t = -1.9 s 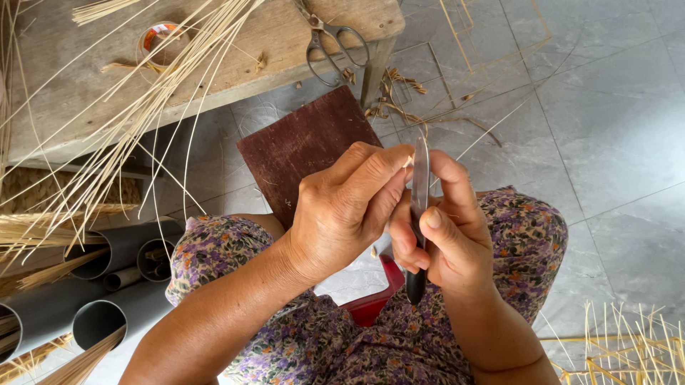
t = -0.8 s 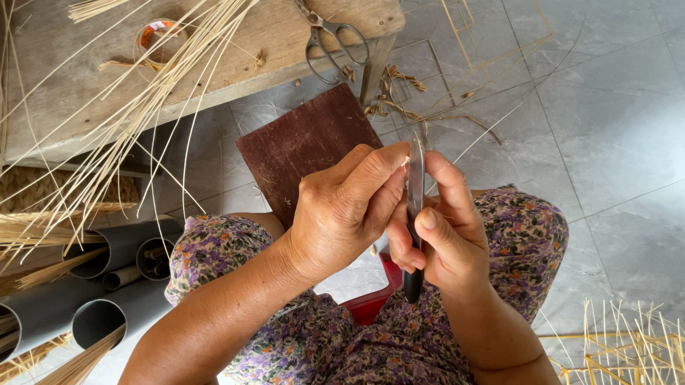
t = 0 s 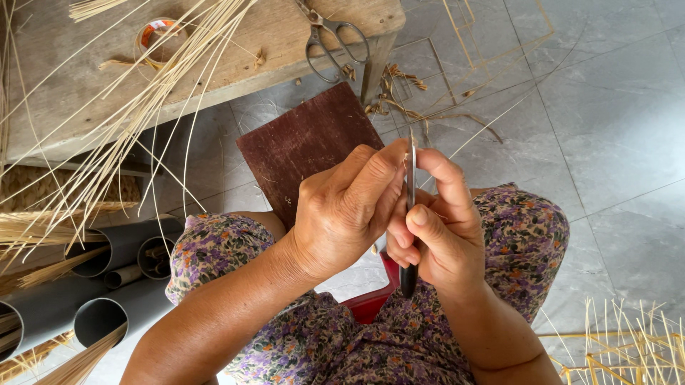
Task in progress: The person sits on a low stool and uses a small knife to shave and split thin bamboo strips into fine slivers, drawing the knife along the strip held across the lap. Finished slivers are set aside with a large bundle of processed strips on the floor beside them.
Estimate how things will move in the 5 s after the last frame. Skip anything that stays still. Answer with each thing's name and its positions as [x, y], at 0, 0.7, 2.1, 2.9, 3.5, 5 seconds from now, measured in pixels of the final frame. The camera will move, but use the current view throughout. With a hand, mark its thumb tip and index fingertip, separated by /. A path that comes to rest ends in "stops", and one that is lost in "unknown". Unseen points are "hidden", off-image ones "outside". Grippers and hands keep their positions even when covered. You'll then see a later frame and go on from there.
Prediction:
small black-handled knife: [411, 212] [415, 205] [431, 202] [408, 195] [411, 201] [403, 188]
long thin bamboo strip: [454, 155] [460, 152] [464, 148] [458, 152] [435, 128] [427, 155]
left hand: [401, 168]/[406, 143] [400, 177]/[408, 135] [413, 175]/[421, 156] [393, 165]/[390, 153] [403, 180]/[396, 170] [372, 208]/[376, 202]
right hand: [419, 210]/[413, 151] [428, 199]/[419, 143] [448, 186]/[431, 161] [411, 189]/[414, 160] [412, 199]/[417, 171] [394, 193]/[400, 160]

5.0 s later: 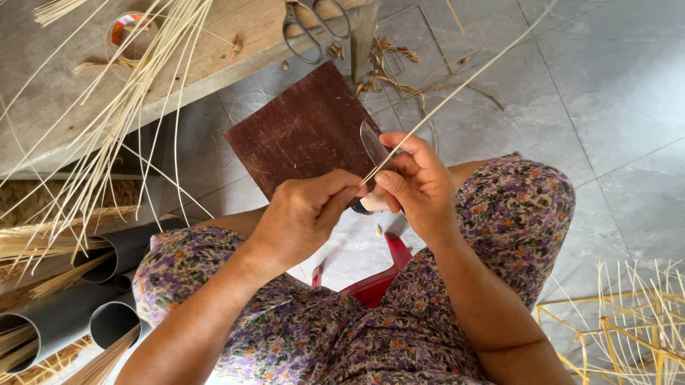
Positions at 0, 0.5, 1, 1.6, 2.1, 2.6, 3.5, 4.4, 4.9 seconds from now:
small black-handled knife: [392, 169] [452, 157] [445, 170] [460, 162] [460, 168] [463, 164] [437, 178] [417, 202] [452, 183]
long thin bamboo strip: [412, 132] [436, 150] [425, 167] [443, 160] [425, 173] [416, 180] [409, 181] [352, 187] [425, 176]
left hand: [357, 193]/[361, 187] [283, 299]/[297, 297] [293, 323]/[296, 284] [379, 226]/[391, 222] [267, 323]/[278, 315] [303, 311]/[302, 282] [386, 209]/[395, 209] [338, 259]/[350, 250] [350, 285]/[360, 285]
right hand: [382, 175]/[386, 139] [445, 148]/[450, 119] [437, 162]/[441, 140] [451, 160]/[456, 132] [446, 161]/[449, 134] [454, 152]/[456, 135] [428, 171]/[433, 146] [400, 177]/[385, 168] [442, 153]/[433, 138]

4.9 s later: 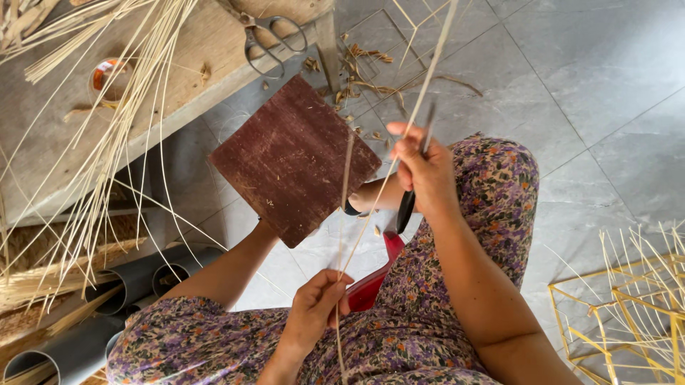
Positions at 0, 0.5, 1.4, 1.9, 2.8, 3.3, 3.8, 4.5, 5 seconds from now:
small black-handled knife: [416, 171] [560, 147] [554, 136] [554, 131] [537, 168] [422, 264] [437, 300] [398, 317] [506, 263]
long thin bamboo strip: [392, 168] [469, 171] [513, 151] [479, 163] [361, 259] [393, 243] [409, 231] [393, 245] [431, 245]
thin bamboo sliver: [341, 241] [138, 302] hidden hidden hidden hidden hidden hidden hidden
left hand: [338, 283]/[348, 282] [93, 297]/[125, 295] [296, 182]/[299, 183] unknown
right hand: [402, 143]/[393, 131] [607, 109]/[598, 98] [592, 90]/[580, 88] [575, 91]/[569, 89] [553, 124]/[542, 135] [399, 240]/[393, 244] [438, 276]/[394, 238] [378, 317]/[366, 281] [489, 235]/[486, 213]

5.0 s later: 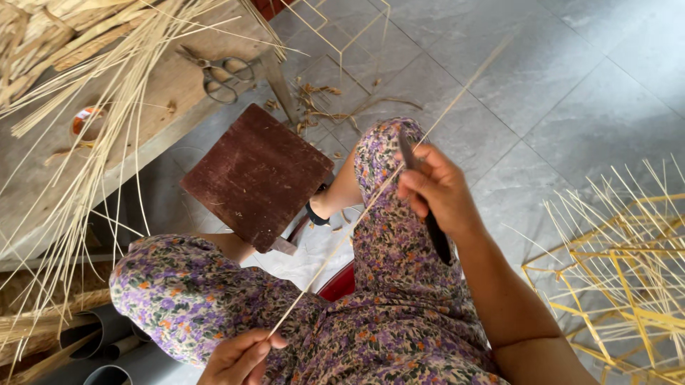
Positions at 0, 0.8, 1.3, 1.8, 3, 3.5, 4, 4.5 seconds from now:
small black-handled knife: [423, 196] [424, 202] [375, 259] [370, 259] [411, 214] [439, 183] [460, 179] [413, 181]
long thin bamboo strip: [370, 204] [357, 216] [360, 216] [357, 223] [363, 226] [356, 241] [324, 221] [347, 212]
left hand: [263, 343]/[277, 342] [307, 301]/[315, 285] [334, 273]/[352, 274] [326, 284]/[342, 289] [309, 316]/[323, 314] [298, 330]/[310, 325] [285, 315]/[301, 309] [296, 312]/[313, 308]
right hand: [404, 174]/[399, 159] [404, 183]/[395, 152] [356, 260]/[335, 232] [350, 260]/[338, 244] [394, 203]/[390, 185] [424, 163]/[418, 153] [453, 147]/[448, 120] [414, 147]/[381, 116]

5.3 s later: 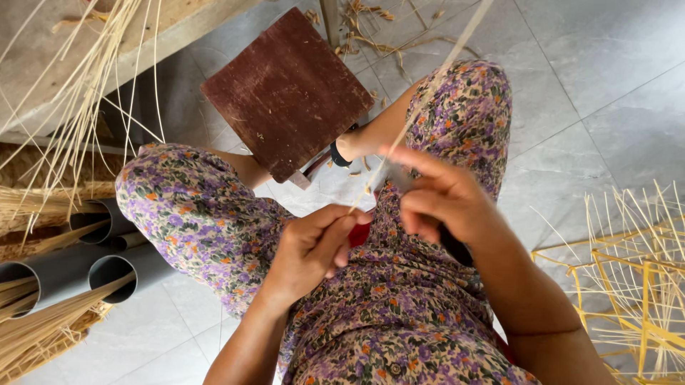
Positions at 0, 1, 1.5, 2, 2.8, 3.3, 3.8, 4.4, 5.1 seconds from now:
small black-handled knife: [426, 212] [430, 205] [430, 199] [408, 215] [409, 212] [430, 200] [411, 214] [430, 188] [403, 211]
long thin bamboo strip: [382, 166] [385, 178] [391, 185] [389, 179] [390, 177] [390, 181] [388, 179] [378, 184] [383, 179]
left hand: [345, 222]/[362, 220] [351, 224]/[367, 222] [353, 232]/[366, 231] [352, 227]/[367, 228] [355, 219]/[371, 217] [345, 229]/[362, 232] [354, 220]/[369, 221] [334, 233]/[349, 234] [345, 219]/[363, 222]
right hand: [423, 189]/[405, 151] [413, 189]/[398, 154] [418, 182]/[406, 172] [393, 207]/[378, 179] [400, 198]/[384, 171] [415, 184]/[401, 167] [401, 200]/[384, 172] [419, 166]/[406, 154] [389, 203]/[376, 179]

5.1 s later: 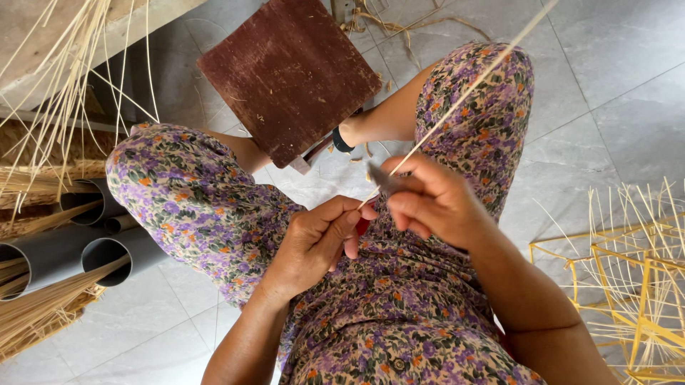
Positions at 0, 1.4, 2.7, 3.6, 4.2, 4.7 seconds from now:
small black-handled knife: [413, 205] [507, 143] [543, 149] [421, 193] [447, 186] [473, 166]
long thin bamboo strip: [394, 171] [397, 163] [369, 156] [394, 167] [403, 164] [391, 162]
left hand: [353, 212]/[371, 215] [331, 227]/[346, 233] [316, 223]/[333, 225] [349, 217]/[363, 224] [343, 224]/[357, 229] [329, 228]/[344, 232]
right hand: [399, 196]/[386, 170] [506, 109]/[519, 54] [551, 105]/[541, 83] [403, 183]/[390, 166] [435, 164]/[421, 136] [462, 141]/[455, 90]

